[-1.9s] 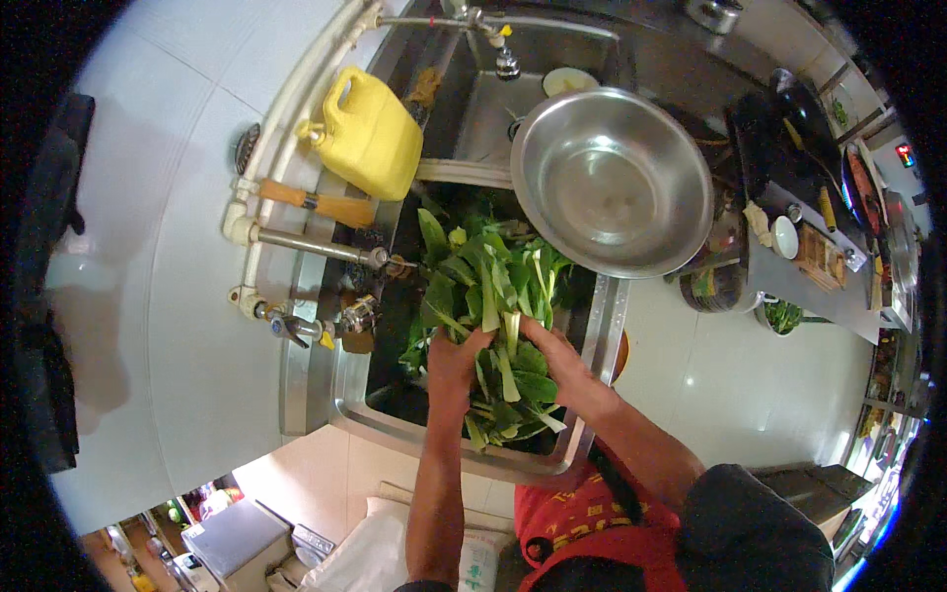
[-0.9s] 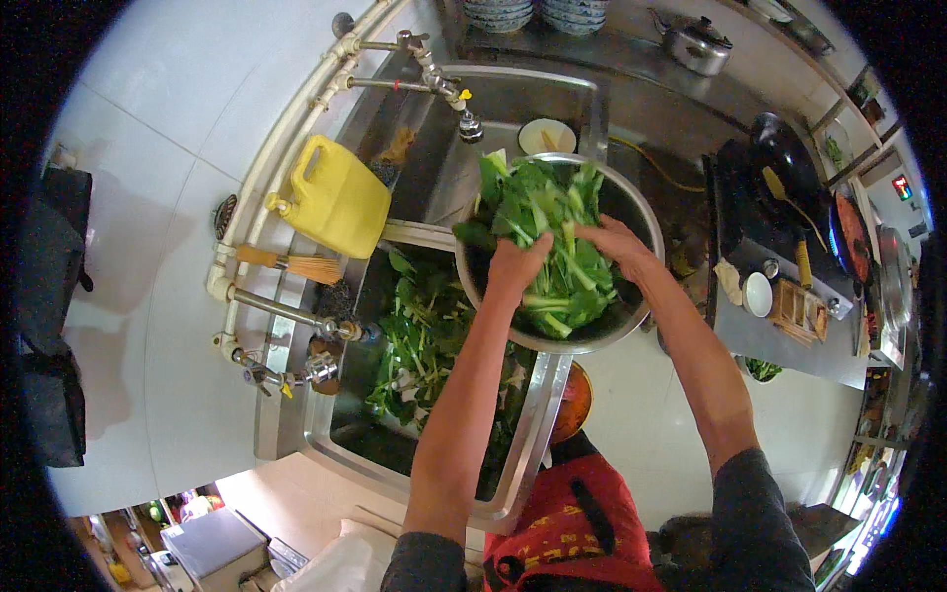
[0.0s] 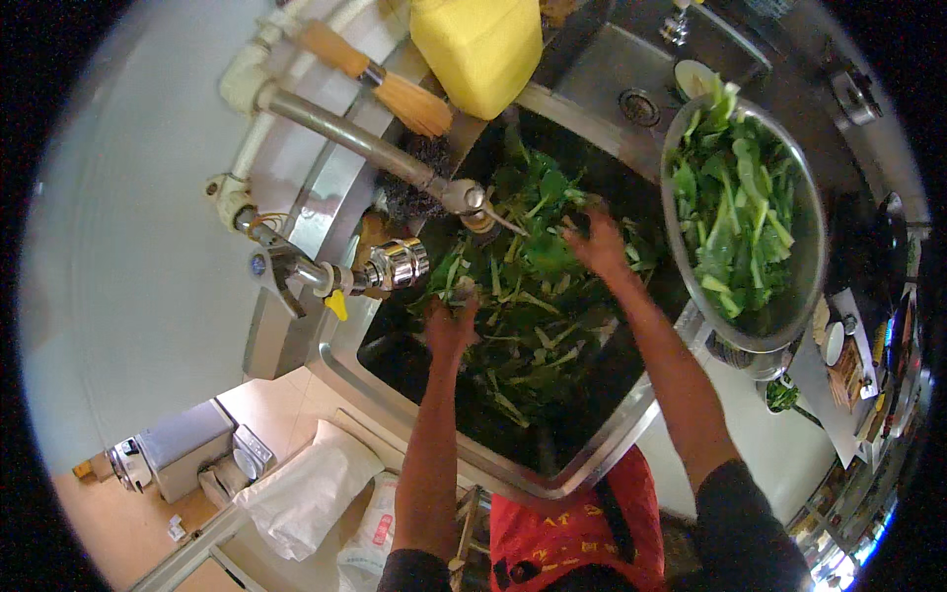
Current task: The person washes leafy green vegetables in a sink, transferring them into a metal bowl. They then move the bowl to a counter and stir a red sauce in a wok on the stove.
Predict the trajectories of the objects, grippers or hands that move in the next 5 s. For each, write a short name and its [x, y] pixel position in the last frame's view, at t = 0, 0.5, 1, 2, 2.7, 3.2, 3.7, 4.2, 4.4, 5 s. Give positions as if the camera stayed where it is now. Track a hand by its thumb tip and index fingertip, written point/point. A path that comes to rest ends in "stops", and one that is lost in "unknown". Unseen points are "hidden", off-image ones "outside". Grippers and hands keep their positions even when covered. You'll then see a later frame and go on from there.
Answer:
bunch of leafy greens: [533, 296] [555, 305] [541, 334] [523, 342] [546, 323] [667, 323] [827, 190] [765, 198] [757, 202] [741, 217]
left hand: [471, 304]/[442, 295] [505, 246]/[475, 234] [491, 338]/[458, 334] [506, 337]/[488, 360] [539, 324]/[517, 312] [646, 310]/[559, 257] [821, 161]/[728, 107] [720, 196]/[674, 159] [703, 204]/[676, 161] [734, 264]/[719, 209]
right hand: [561, 236]/[587, 210] [504, 232]/[520, 225] [580, 273]/[597, 244] [522, 326]/[527, 324] [552, 326]/[531, 332] [668, 303]/[603, 306] [817, 157]/[779, 158] [784, 176]/[782, 160] [774, 182]/[776, 161] [758, 189]/[770, 168]

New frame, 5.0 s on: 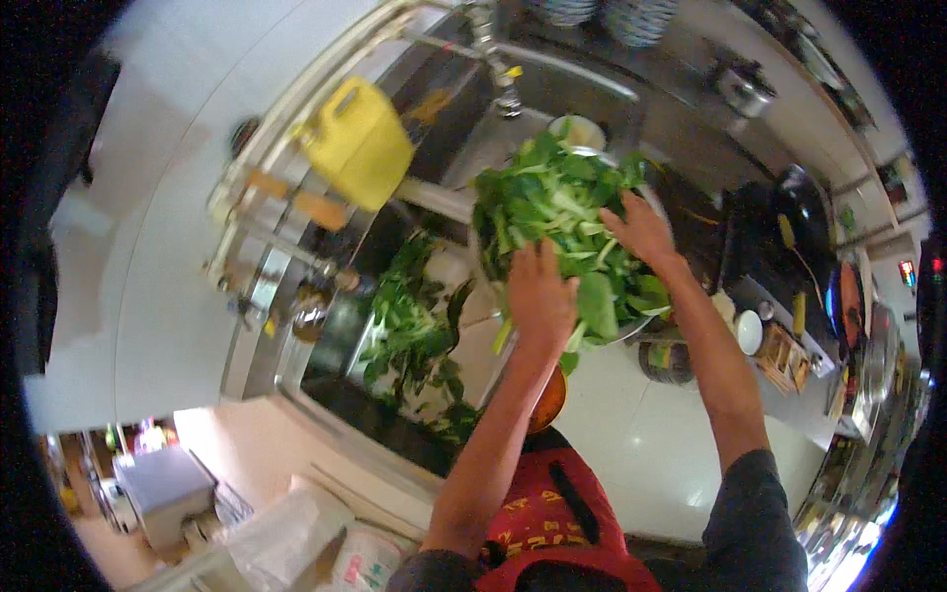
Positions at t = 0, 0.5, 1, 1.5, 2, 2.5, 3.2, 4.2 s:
small bunch of leafy greens: [411, 333] [411, 333] [432, 325] [448, 381] [455, 383] [453, 387] [434, 372] [592, 144]
left hand: [573, 279]/[544, 237] [449, 329]/[426, 313] [394, 348]/[372, 355] [437, 389]/[435, 373] [420, 328]/[414, 304] [448, 385]/[431, 363] [435, 366]/[438, 359] [599, 177]/[581, 160]
right hand: [604, 214]/[626, 193] [523, 258]/[528, 213] [441, 253]/[458, 227] [434, 380]/[431, 358] [471, 308]/[475, 280] [460, 376]/[484, 369] [442, 352]/[427, 360] [619, 141]/[597, 160]

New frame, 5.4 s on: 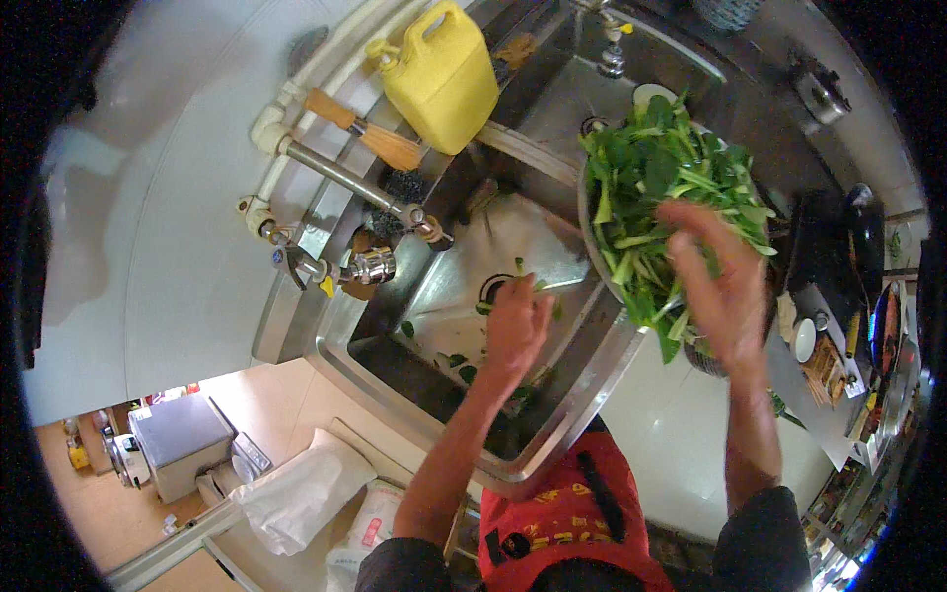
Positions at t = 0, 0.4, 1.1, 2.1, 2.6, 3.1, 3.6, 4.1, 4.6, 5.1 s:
small handful of green leaves: [496, 385] [496, 385] [490, 380] [504, 375] [504, 375] [506, 384] [506, 399] [503, 387] [493, 354] [644, 276]
left hand: [550, 298]/[534, 276] [487, 229]/[489, 212] [473, 365]/[470, 360] [476, 357]/[452, 356] [502, 356]/[486, 347] [507, 370]/[493, 355] [507, 394]/[508, 378] [497, 407]/[510, 387] [495, 373]/[500, 357] [599, 287]/[604, 225]
right hand: [673, 250]/[674, 217] [529, 304]/[535, 287] [497, 371]/[503, 353] [533, 329]/[547, 316] [606, 327]/[604, 304] [527, 354]/[522, 337] [512, 403]/[519, 394] [494, 392]/[498, 390] [496, 363]/[492, 360] [617, 276]/[604, 251]

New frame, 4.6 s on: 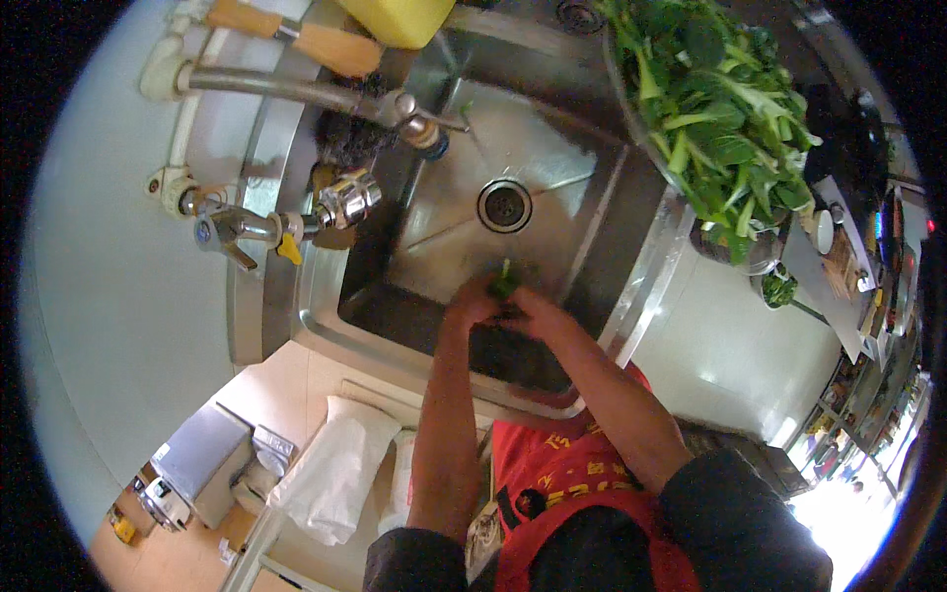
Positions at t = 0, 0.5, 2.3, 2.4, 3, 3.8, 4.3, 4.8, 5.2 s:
small handful of green leaves: [503, 286] [812, 180] hidden hidden hidden hidden hidden hidden hidden
left hand: [505, 306]/[505, 286] [652, 188]/[650, 109] [497, 260]/[492, 261] [495, 259]/[489, 261] [495, 271]/[484, 259] [497, 303]/[492, 310] [509, 283]/[506, 285] [659, 125]/[649, 103] [497, 268]/[489, 259]
right hand: [504, 293]/[498, 291] [676, 173]/[648, 143] [503, 257]/[501, 252] [504, 260]/[502, 254] [500, 224]/[498, 221] [507, 292]/[502, 282] [513, 280]/[516, 275] [776, 140]/[787, 118] [576, 286]/[570, 267]

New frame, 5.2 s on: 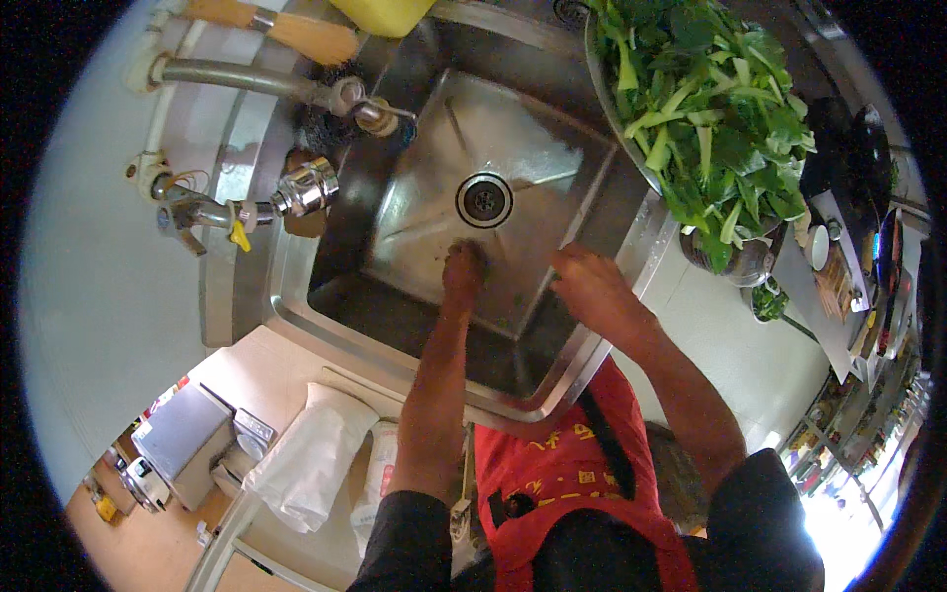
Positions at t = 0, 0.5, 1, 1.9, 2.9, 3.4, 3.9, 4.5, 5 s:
left hand: [482, 254]/[475, 244] [544, 287]/[543, 278] [553, 299]/[556, 294] [724, 118]/[720, 98] [503, 297]/[499, 295] [519, 323]/[517, 322] [558, 351]/[557, 353] [523, 215]/[516, 207] [491, 245]/[486, 241]
right hand: [558, 278]/[553, 258] [577, 262]/[576, 244] [580, 266]/[578, 247] [667, 291]/[665, 271] [667, 301]/[662, 282] [672, 306]/[668, 287] [675, 316]/[668, 303] [671, 328]/[665, 313] [665, 323]/[661, 309]

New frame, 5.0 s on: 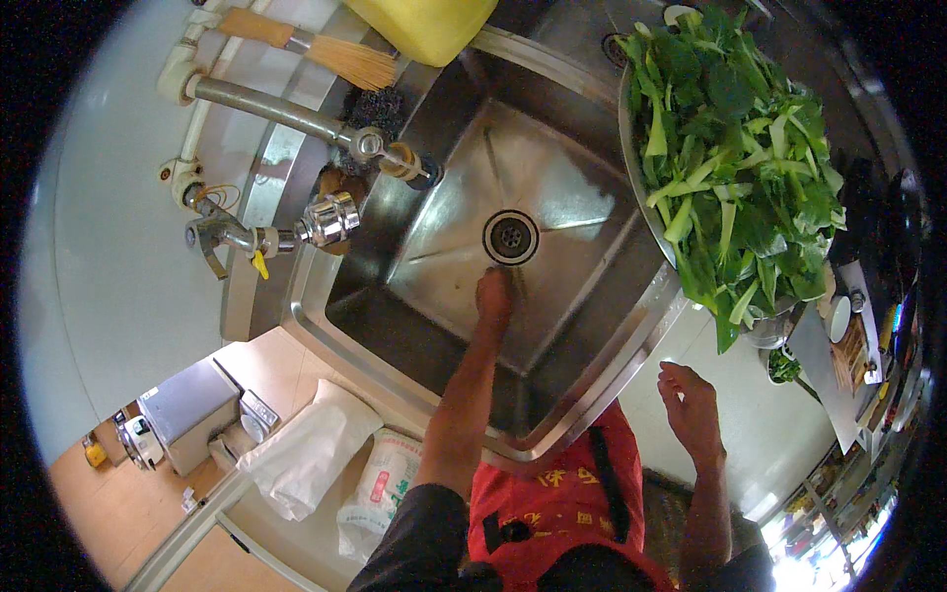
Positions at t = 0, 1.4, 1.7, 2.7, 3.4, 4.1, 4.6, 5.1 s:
large metal bowl: [725, 175] [725, 175] [725, 175] [713, 123] [767, 299] [784, 509] [818, 524] [855, 487]
bunch of leafy greens: [732, 170] [732, 170] [732, 170] [721, 122] [781, 298] [787, 512] [821, 526] [858, 489]
left hand: [512, 278]/[509, 274] [648, 93]/[645, 78] [774, 92]/[775, 75] [617, 152]/[584, 130] [701, 371]/[699, 350] [774, 518]/[774, 512] [821, 522]/[821, 515] [859, 491]/[857, 487]
right hand: [666, 382]/[665, 368] [725, 355]/[725, 344] [762, 336]/[758, 320] [720, 250]/[735, 230] [715, 387]/[726, 373] [730, 545]/[741, 538] [773, 554]/[777, 551] [820, 520]/[824, 515]

